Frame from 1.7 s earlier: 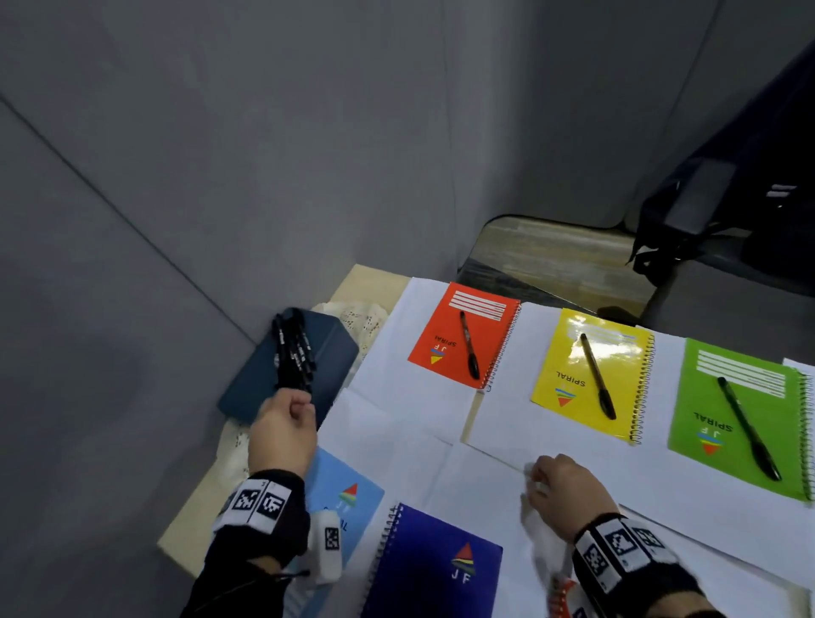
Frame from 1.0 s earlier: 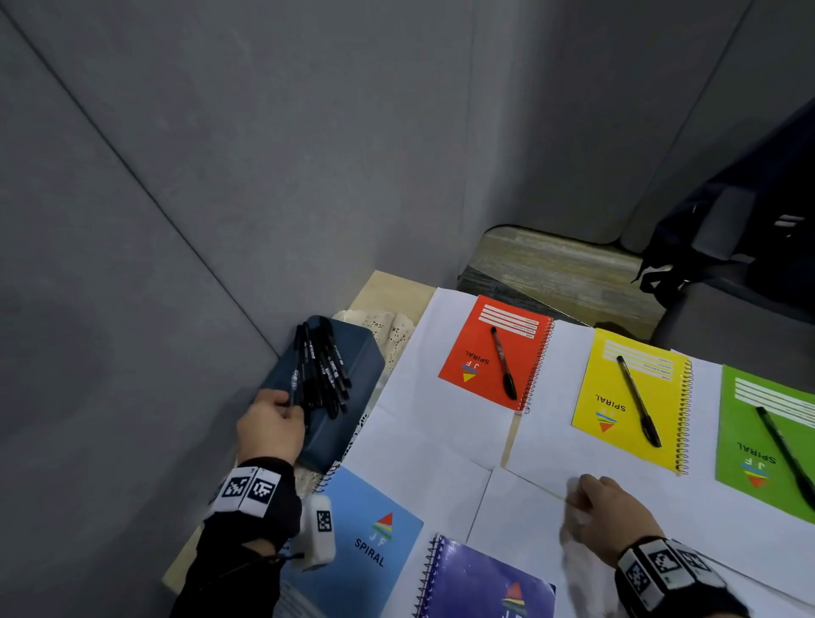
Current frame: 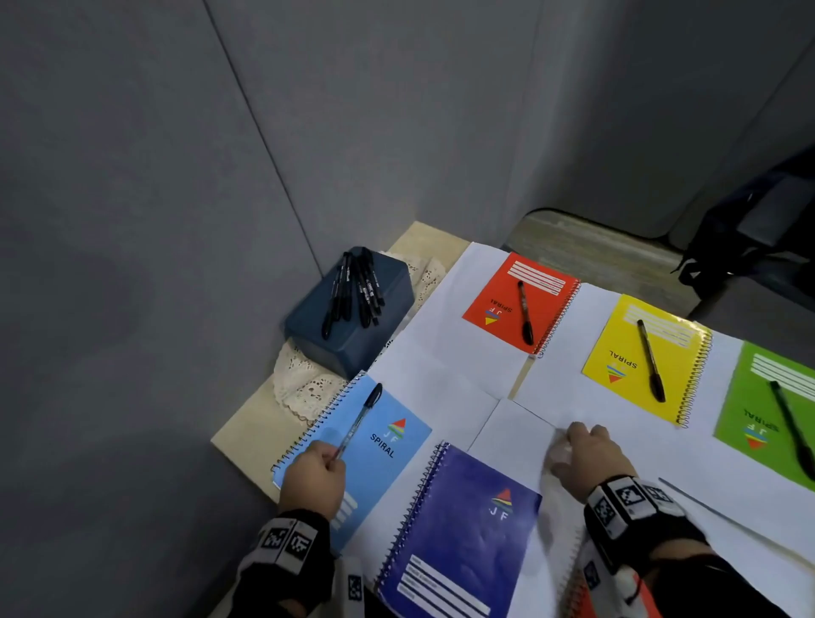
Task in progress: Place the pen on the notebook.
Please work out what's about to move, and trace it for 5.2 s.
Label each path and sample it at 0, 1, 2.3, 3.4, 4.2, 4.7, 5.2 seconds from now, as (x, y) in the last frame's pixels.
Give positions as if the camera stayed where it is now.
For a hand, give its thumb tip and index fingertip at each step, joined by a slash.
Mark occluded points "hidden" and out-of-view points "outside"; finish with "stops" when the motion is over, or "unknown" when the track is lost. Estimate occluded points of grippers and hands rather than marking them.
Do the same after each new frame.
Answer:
black ballpoint pen: (357, 423) (366, 444) stops
black ballpoint pen: hidden hidden (387, 406) (457, 530) (452, 536) stops
left hand: (332, 459)/(336, 454) (323, 328)/(321, 323) (364, 348)/(358, 339) (470, 485)/(437, 445) (478, 496)/(438, 454) (363, 350)/(351, 341) (335, 308)/(325, 300)
right hand: (552, 463)/(569, 438) (551, 478)/(558, 449) (546, 471)/(554, 447) (586, 529)/(569, 477) (568, 516)/(554, 468) (543, 466)/(535, 429) (537, 445)/(532, 422)

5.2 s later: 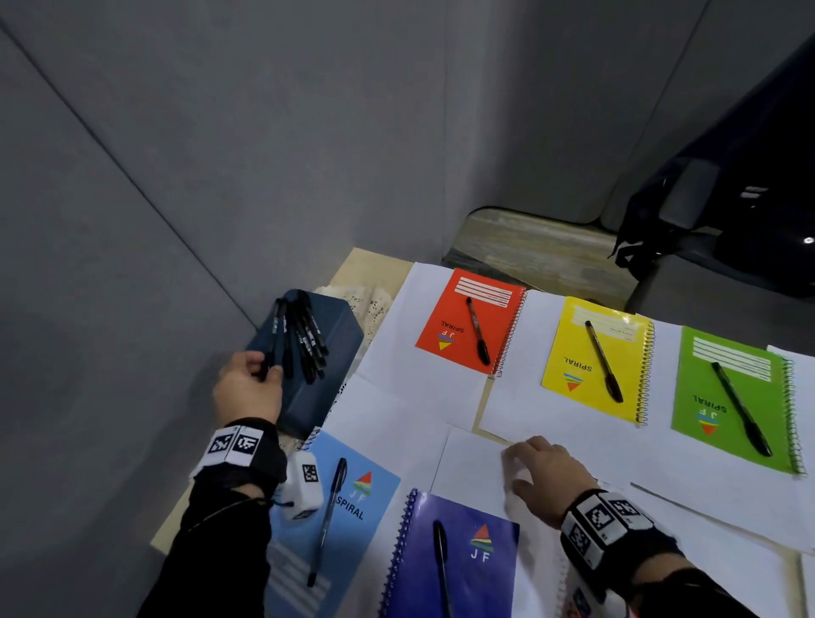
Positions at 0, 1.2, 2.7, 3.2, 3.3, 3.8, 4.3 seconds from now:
black ballpoint pen: (271, 339) (499, 454) outside hidden hidden hidden hidden
black ballpoint pen: (287, 342) (287, 342) hidden hidden hidden (278, 329) (455, 336)
left hand: (274, 366)/(262, 359) (422, 460)/(456, 436) (489, 528)/(500, 517) (301, 384)/(309, 375) (282, 373)/(287, 363) (279, 356)/(269, 349) (433, 375)/(426, 364)
right hand: (510, 476)/(502, 449) (569, 460)/(561, 433) outside (524, 521)/(532, 512) (514, 511)/(520, 505) (502, 470)/(510, 465) (525, 432)/(524, 440)

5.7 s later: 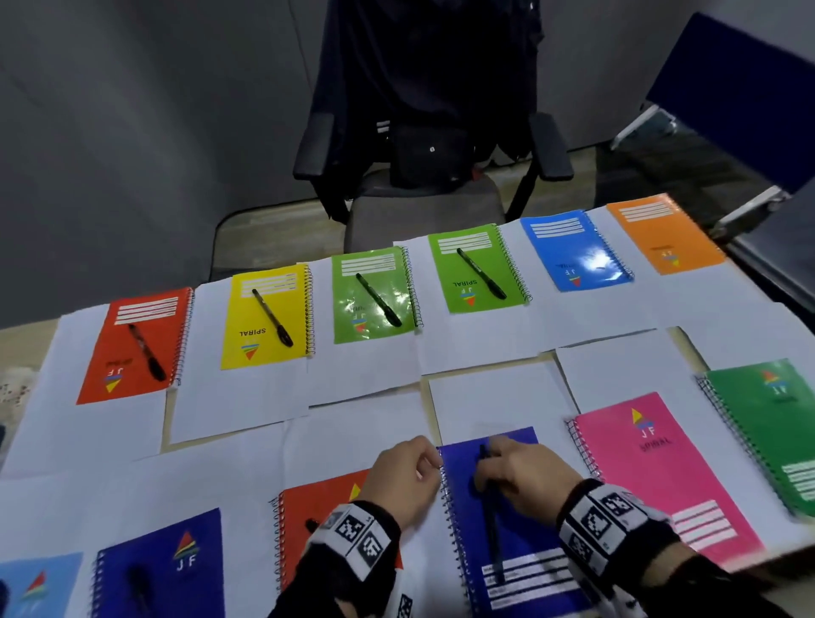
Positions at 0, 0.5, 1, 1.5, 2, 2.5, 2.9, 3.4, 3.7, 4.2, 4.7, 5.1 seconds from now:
black ballpoint pen: (490, 516) (478, 482) (483, 483) hidden hidden hidden hidden hidden hidden hidden hidden hidden
black ballpoint pen: hidden hidden hidden hidden hidden outside outside (155, 383) (371, 356) (553, 295) (573, 265) (590, 230)
left hand: (432, 469)/(442, 467) (419, 491)/(423, 487) (418, 482)/(421, 479) (294, 436)/(301, 433) outside outside outside (203, 400)/(195, 384) (371, 371)/(367, 352) (524, 337)/(518, 330) (512, 326)/(515, 320) (495, 332)/(488, 309)
right hand: (488, 476)/(469, 483) (486, 485)/(462, 459) (493, 481)/(485, 472) (379, 433)/(386, 420) (207, 466)/(209, 460) (201, 472)/(200, 466) (188, 457)/(181, 453) (267, 396)/(236, 370) (408, 386)/(398, 375) (534, 322)/(530, 326) (564, 294)/(563, 296) (603, 261)/(592, 250)

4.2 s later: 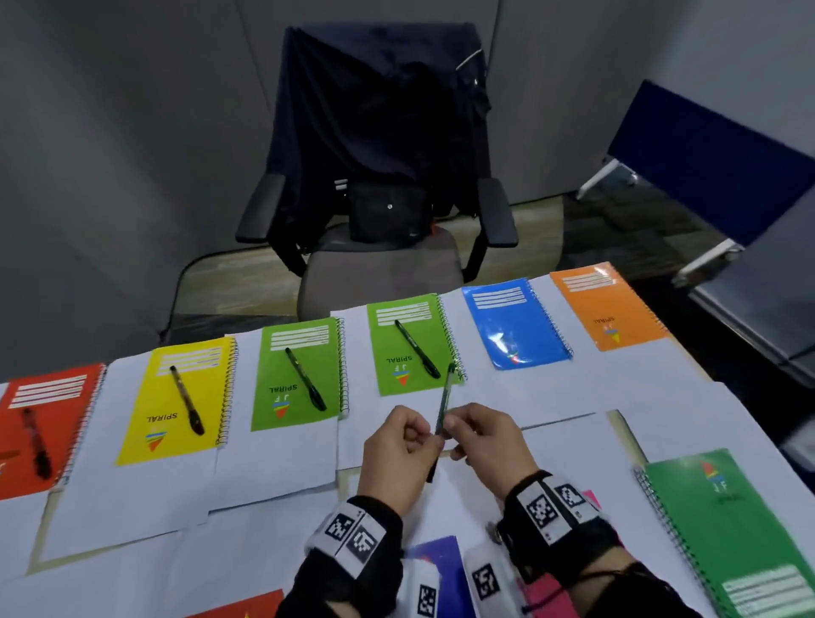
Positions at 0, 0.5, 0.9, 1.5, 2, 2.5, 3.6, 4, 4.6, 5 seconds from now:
black ballpoint pen: (442, 418) (480, 374) (516, 323) (515, 324) (515, 326) stops
left hand: (438, 440)/(429, 436) (434, 418)/(438, 411) (424, 418)/(420, 389) (422, 399)/(416, 375) (416, 404)/(409, 383) (242, 469)/(243, 457) outside outside outside outside
right hand: (450, 421)/(443, 429) (490, 383)/(488, 386) (538, 340)/(527, 328) (532, 341)/(531, 331) (518, 353)/(528, 334) (340, 438)/(339, 433) outside outside outside outside

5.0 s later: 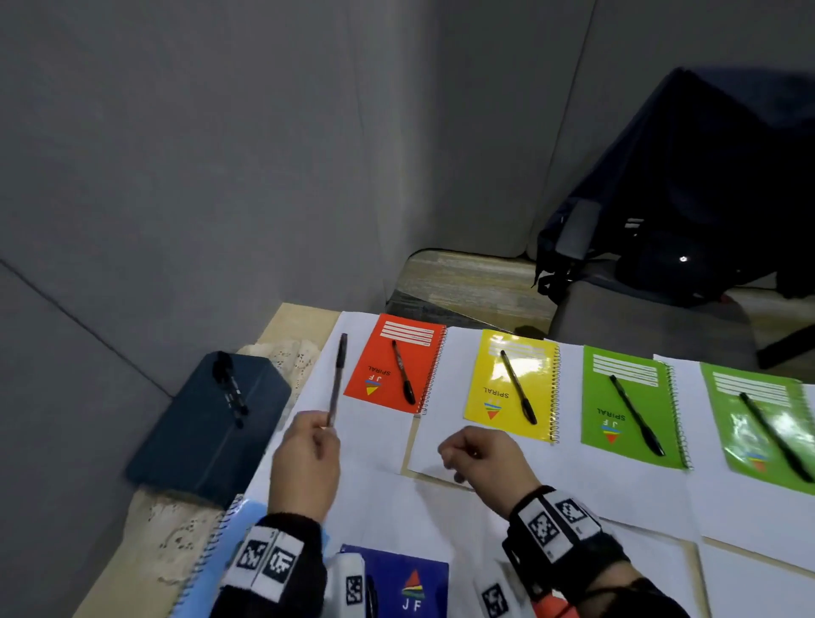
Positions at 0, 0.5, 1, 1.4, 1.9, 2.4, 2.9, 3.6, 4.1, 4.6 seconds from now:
black ballpoint pen: (336, 381) (651, 464) outside outside outside hidden hidden hidden hidden hidden
black ballpoint pen: hidden hidden hidden hidden hidden hidden hidden (215, 396) (197, 403) (362, 396)
left hand: (324, 427)/(331, 420) (615, 493)/(626, 491) outside/(754, 605) outside outside (668, 574)/(656, 559) (450, 488)/(447, 485) (257, 419)/(229, 405) (209, 427)/(197, 417) (348, 433)/(358, 417)
right hand: (448, 455)/(441, 459) (657, 448)/(653, 444) outside outside outside outside (562, 492)/(574, 492) (470, 476)/(477, 478) (459, 478)/(465, 478) (467, 449)/(464, 452)

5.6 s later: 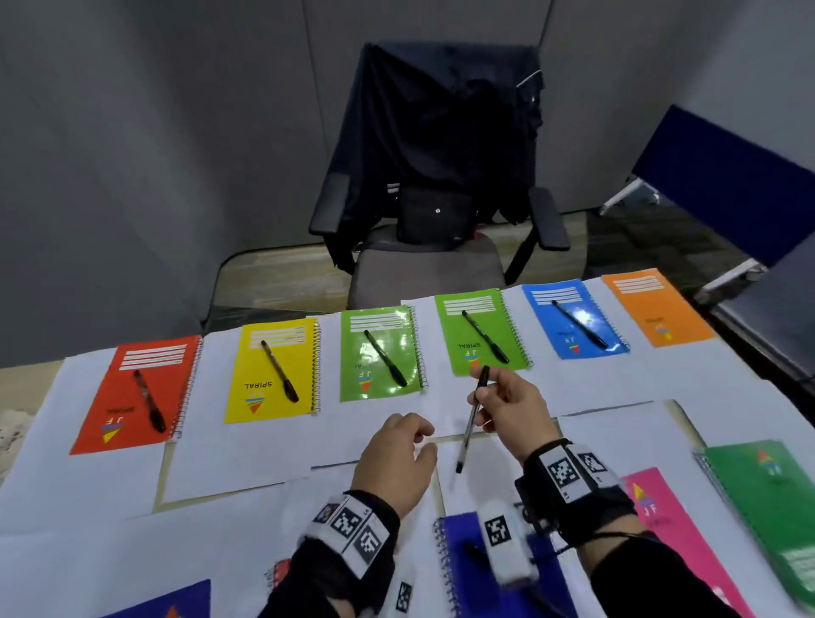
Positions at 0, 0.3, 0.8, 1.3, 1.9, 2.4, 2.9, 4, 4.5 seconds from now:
black ballpoint pen: (472, 418) (597, 443) (743, 463) (756, 473) (765, 489) (789, 494) (789, 494) hidden hidden
black ballpoint pen: hidden hidden hidden hidden hidden hidden hidden outside (13, 429)
left hand: (430, 436)/(434, 423) (500, 448)/(497, 438) (536, 478)/(519, 429) (538, 476)/(519, 433) (539, 476)/(519, 434) (537, 464)/(515, 427) (441, 432)/(433, 422) outside outside
right hand: (484, 393)/(471, 377) (582, 419)/(571, 404) (724, 468)/(716, 451) (751, 483)/(737, 469) (779, 488)/(763, 486) (703, 448)/(703, 457) (506, 417)/(511, 425) (233, 464)/(231, 476) (221, 449)/(216, 458)

